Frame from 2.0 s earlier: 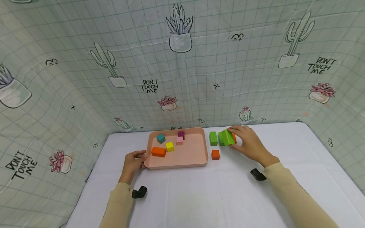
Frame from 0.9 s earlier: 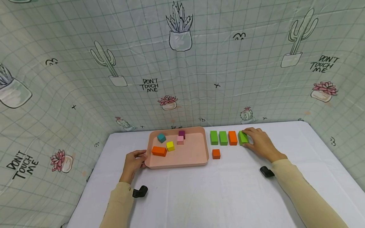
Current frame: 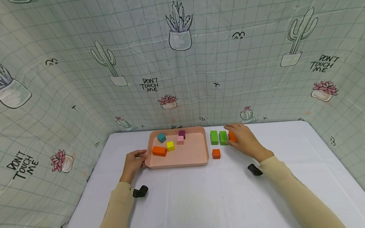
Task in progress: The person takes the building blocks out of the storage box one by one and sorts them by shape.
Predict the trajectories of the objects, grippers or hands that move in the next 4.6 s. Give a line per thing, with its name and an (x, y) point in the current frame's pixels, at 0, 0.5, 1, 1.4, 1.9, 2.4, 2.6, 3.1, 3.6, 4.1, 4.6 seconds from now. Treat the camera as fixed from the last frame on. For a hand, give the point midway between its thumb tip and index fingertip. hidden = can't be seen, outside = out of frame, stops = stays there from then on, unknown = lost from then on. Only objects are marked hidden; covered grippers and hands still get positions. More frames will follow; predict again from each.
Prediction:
orange rectangular block: (159, 151) (159, 151) (159, 151) (159, 151) (158, 152) (160, 153) (162, 154) (171, 142) (204, 132) (240, 130) (254, 136)
right hand: (226, 135) (187, 144) (167, 146) (162, 146) (158, 147) (161, 148) (162, 150) (172, 142) (205, 132) (240, 130) (254, 135)

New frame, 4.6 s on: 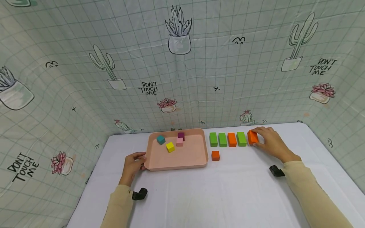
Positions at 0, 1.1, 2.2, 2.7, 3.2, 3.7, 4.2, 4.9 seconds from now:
yellow cube: (170, 147) (170, 147) (170, 147) (168, 147) (170, 151) (176, 145) (202, 137) (224, 150)
right hand: (253, 136) (230, 135) (173, 142) (171, 146) (171, 149) (178, 145) (204, 139) (225, 150)

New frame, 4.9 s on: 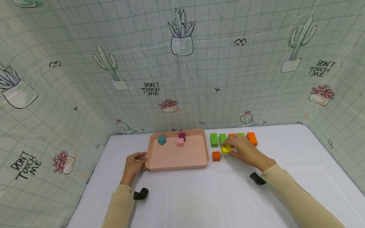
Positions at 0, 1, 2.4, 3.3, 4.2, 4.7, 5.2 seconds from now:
pink cube: (180, 142) (180, 142) (180, 143) (181, 146) (187, 147) (199, 140) (227, 141)
right hand: (226, 150) (223, 154) (185, 143) (184, 146) (187, 144) (198, 141) (228, 141)

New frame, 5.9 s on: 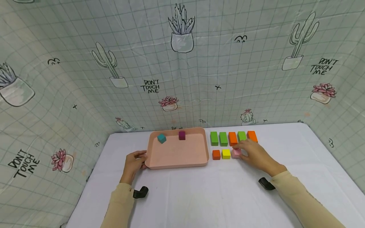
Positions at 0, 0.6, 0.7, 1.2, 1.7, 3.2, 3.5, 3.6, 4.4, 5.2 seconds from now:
purple cube: (182, 136) (182, 136) (182, 136) (182, 136) (182, 136) (181, 141) (183, 143) (184, 143) (190, 143) (229, 141)
right hand: (235, 151) (233, 151) (233, 149) (213, 140) (192, 138) (183, 141) (183, 143) (183, 143) (191, 144) (229, 142)

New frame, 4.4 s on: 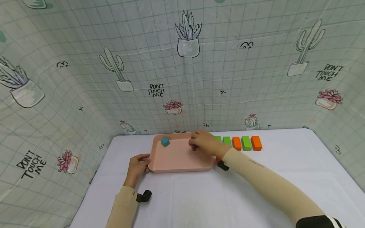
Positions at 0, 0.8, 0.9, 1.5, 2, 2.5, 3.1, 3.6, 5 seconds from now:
purple cube: (194, 147) (233, 145) (237, 147) (252, 156) (250, 158) (249, 158) hidden hidden (250, 157)
right hand: (195, 147) (233, 147) (237, 147) (251, 155) (249, 158) (246, 158) (235, 153) (203, 143) (170, 142)

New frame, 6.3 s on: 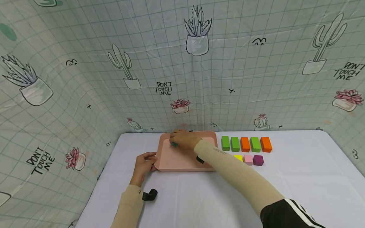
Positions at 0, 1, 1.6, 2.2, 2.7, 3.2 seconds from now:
teal cube: (173, 144) (198, 140) (228, 141) (260, 149) (273, 157) (271, 160)
right hand: (175, 144) (198, 140) (228, 142) (260, 149) (271, 156) (269, 159)

